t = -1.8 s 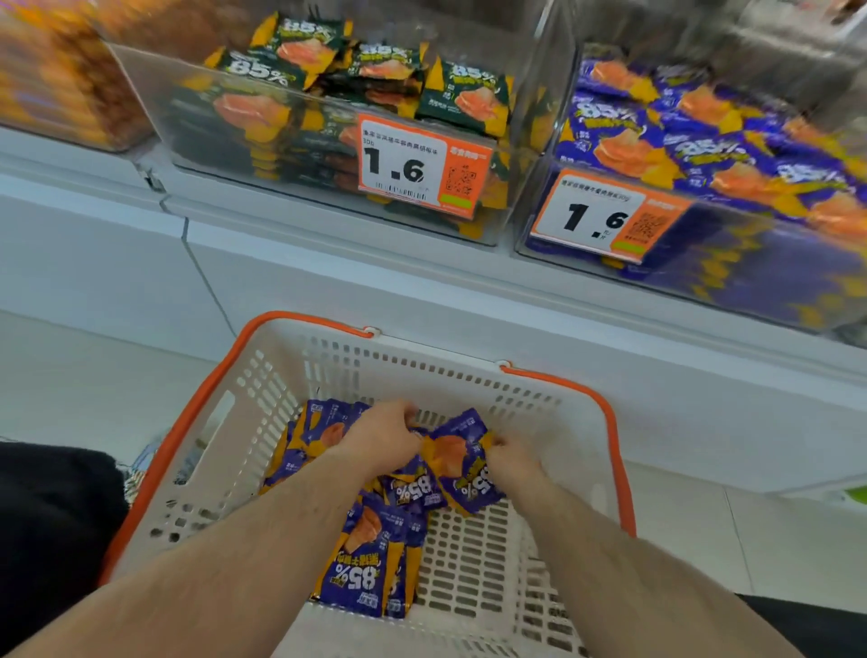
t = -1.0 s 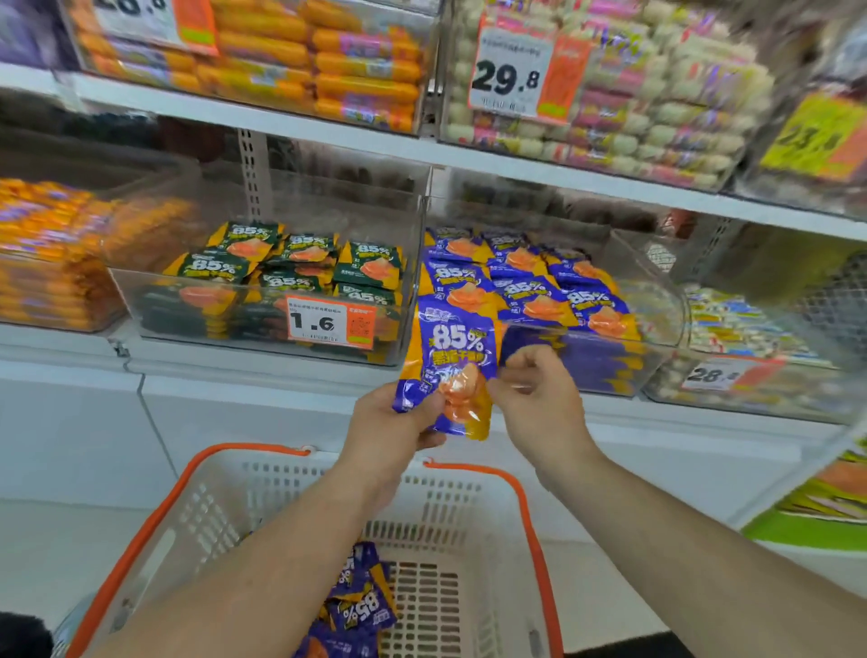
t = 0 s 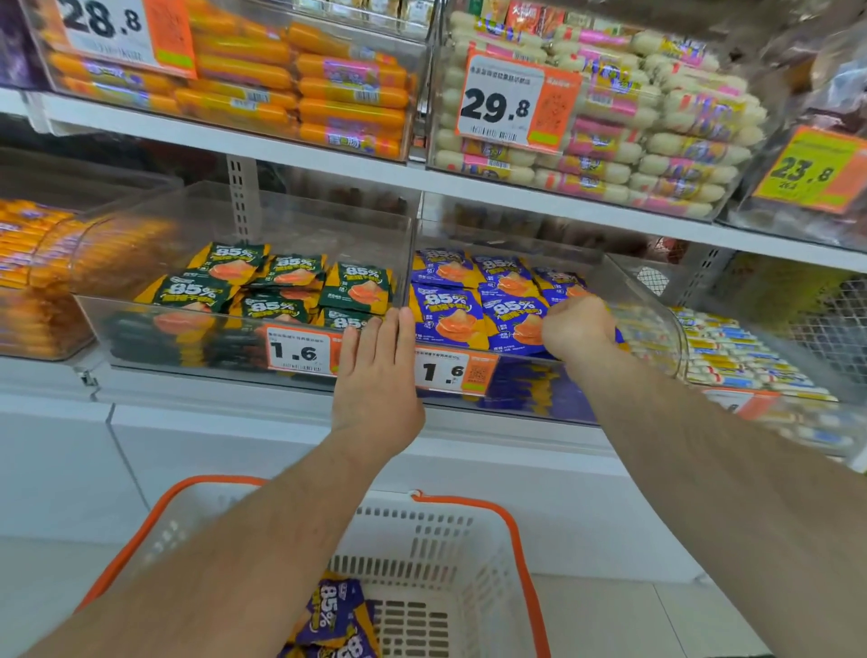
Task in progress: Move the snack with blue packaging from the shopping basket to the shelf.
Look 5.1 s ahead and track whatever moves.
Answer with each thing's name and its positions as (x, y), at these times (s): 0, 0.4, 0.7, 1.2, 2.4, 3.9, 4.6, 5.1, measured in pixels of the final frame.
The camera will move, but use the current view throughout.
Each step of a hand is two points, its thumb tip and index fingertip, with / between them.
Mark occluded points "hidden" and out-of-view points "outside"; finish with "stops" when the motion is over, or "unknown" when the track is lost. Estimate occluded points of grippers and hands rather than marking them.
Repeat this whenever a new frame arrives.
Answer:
blue snack packet: hidden hidden (339, 646) (347, 637) (423, 485) (592, 335) (600, 341) (600, 341)
left hand: (413, 381)/(401, 299) (411, 406)/(400, 322) (357, 533)/(368, 499) (321, 594)/(328, 584) (410, 489)/(414, 477) (477, 405)/(484, 328) (392, 491)/(396, 447) (315, 586)/(323, 568)
right hand: (535, 323)/(541, 316) (550, 315)/(548, 297) (417, 455)/(409, 443) (371, 641)/(398, 637) (441, 427)/(440, 393) (607, 335)/(622, 347) (422, 453)/(411, 435) outside

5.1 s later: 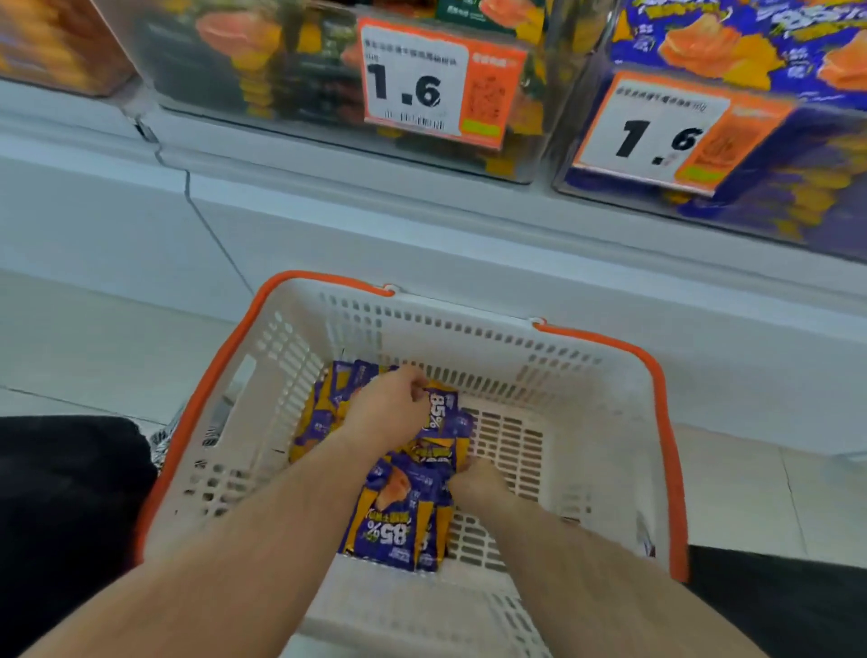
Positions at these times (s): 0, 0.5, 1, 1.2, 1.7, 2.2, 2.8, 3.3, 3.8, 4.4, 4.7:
blue snack packet: hidden hidden (508, 432) (553, 396) (605, 215) (752, 69) outside outside outside stops
left hand: (420, 394)/(426, 379) (424, 402)/(432, 389) (486, 418)/(480, 407) (534, 388)/(529, 394) (591, 260)/(598, 230) (669, 126)/(665, 114) outside outside (502, 138)/(522, 108) (425, 283)/(432, 271) (438, 290)/(450, 282)
right hand: (458, 486)/(456, 488) (454, 487)/(452, 483) (503, 385)/(488, 393) (538, 330)/(523, 323) (623, 282)/(654, 246) (762, 167)/(855, 49) outside outside (570, 173)/(554, 179) (414, 444)/(430, 401) (423, 443)/(428, 402)

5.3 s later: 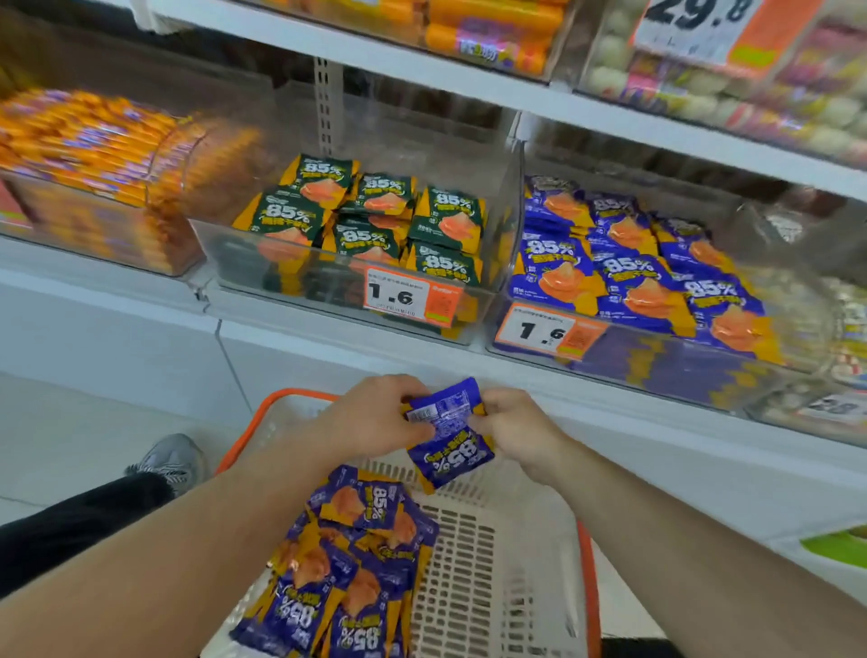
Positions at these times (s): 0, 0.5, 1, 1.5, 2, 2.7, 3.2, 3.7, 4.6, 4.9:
blue snack packet: (448, 433) (542, 371) (648, 245) (627, 212) (617, 212) (623, 218) stops
blue snack packet: (362, 502) (362, 502) (362, 502) (362, 502) (362, 502) (362, 502) (367, 505) (396, 510) (475, 416) (578, 334)
left hand: (435, 425)/(436, 401) (521, 374)/(532, 364) (564, 265)/(565, 199) (545, 267)/(533, 194) (545, 266)/(535, 197) (427, 393)/(445, 370) (398, 445)/(409, 430) (397, 457)/(406, 439) (473, 439)/(480, 427) (570, 359)/(575, 336)
right hand: (464, 420)/(452, 415) (604, 357)/(591, 357) (661, 271)/(677, 235) (643, 214)/(639, 213) (648, 219)/(650, 226) (457, 388)/(446, 380) (390, 515)/(387, 522) (385, 519)/(384, 519) (508, 374)/(503, 370) (607, 372)/(635, 322)

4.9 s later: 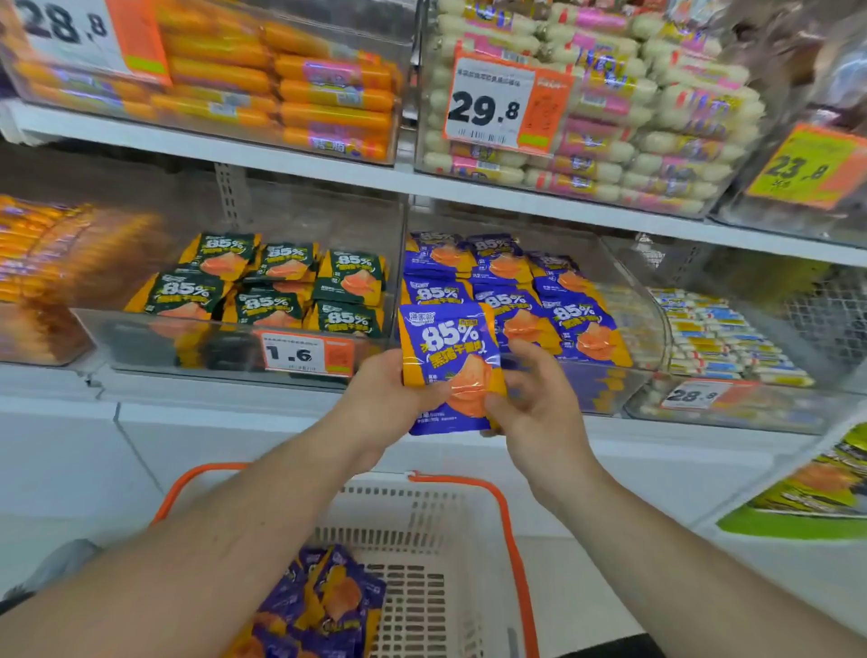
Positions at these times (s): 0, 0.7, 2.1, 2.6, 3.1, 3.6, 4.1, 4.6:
blue snack packet: (452, 366) (560, 266) stops
blue snack packet: outside outside outside outside outside (344, 576) (346, 473) (466, 289)
left hand: (451, 389)/(453, 368) (471, 293)/(438, 261) (439, 348)/(442, 316) (318, 511)/(329, 500) (320, 538)/(324, 530) (303, 544)/(301, 521) (318, 474)/(321, 452) (348, 325)/(348, 304)
right hand: (484, 396)/(498, 349) (577, 265)/(575, 261) (486, 306)/(480, 307) (364, 563)/(365, 567) (347, 650)/(342, 652) (383, 547)/(379, 541) (394, 498)/(400, 445) (497, 313)/(501, 275)

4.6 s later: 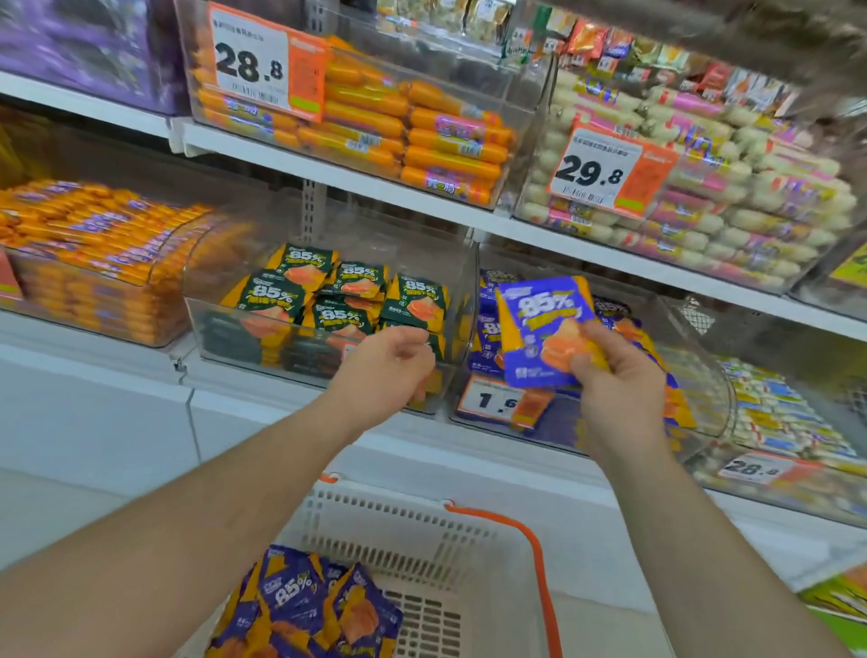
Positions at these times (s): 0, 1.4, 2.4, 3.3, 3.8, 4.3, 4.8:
blue snack packet: (549, 331) (509, 346) stops
blue snack packet: (360, 616) (363, 613) (399, 562) (579, 335) (582, 358) stops
left hand: (431, 349)/(429, 329) (347, 527)/(337, 525) (383, 503)/(377, 477) (488, 347)/(477, 305) (487, 397)/(486, 326) (493, 399)/(489, 325) (406, 501)/(418, 444)
right hand: (572, 357)/(579, 322) (386, 569)/(382, 572) (404, 532)/(382, 491) (596, 356)/(604, 329) (590, 366)/(604, 348) (585, 381)/(602, 358) (456, 428)/(452, 403)

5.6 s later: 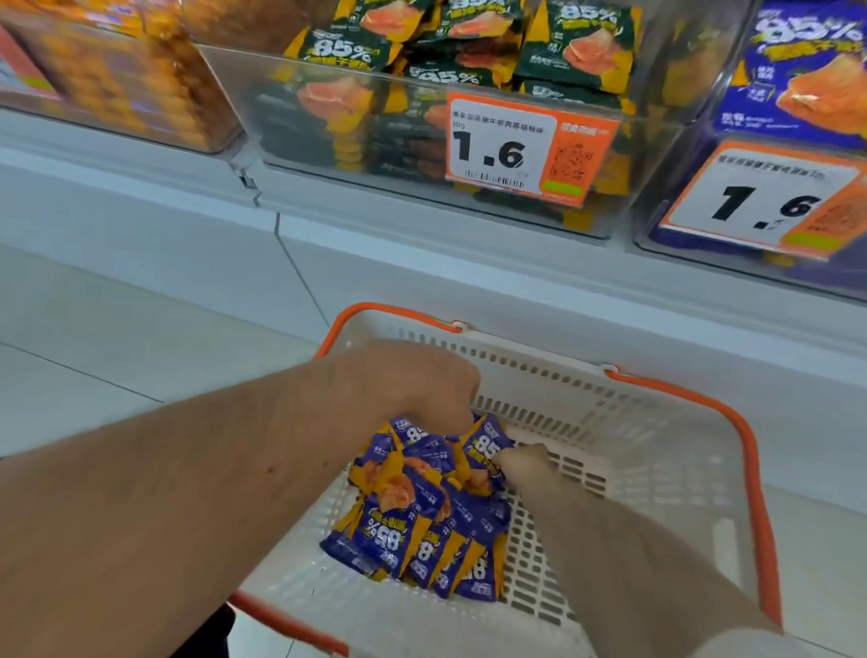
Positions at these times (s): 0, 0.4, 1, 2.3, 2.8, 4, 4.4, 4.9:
blue snack packet: (482, 454) (504, 439) (649, 329) outside outside hidden hidden outside
blue snack packet: (482, 559) (482, 559) hidden hidden hidden (484, 559) (495, 562) (546, 486)
left hand: (464, 410)/(459, 400) (477, 399)/(481, 385) (649, 263)/(623, 243) (833, 311)/outside outside (471, 418)/(479, 402) (482, 425)/(491, 406) (519, 414)/(516, 373)
right hand: (496, 468)/(513, 463) (539, 436)/(531, 421) (726, 246)/(738, 225) outside outside (512, 515)/(514, 519) (533, 515)/(530, 517) (603, 465)/(596, 450)

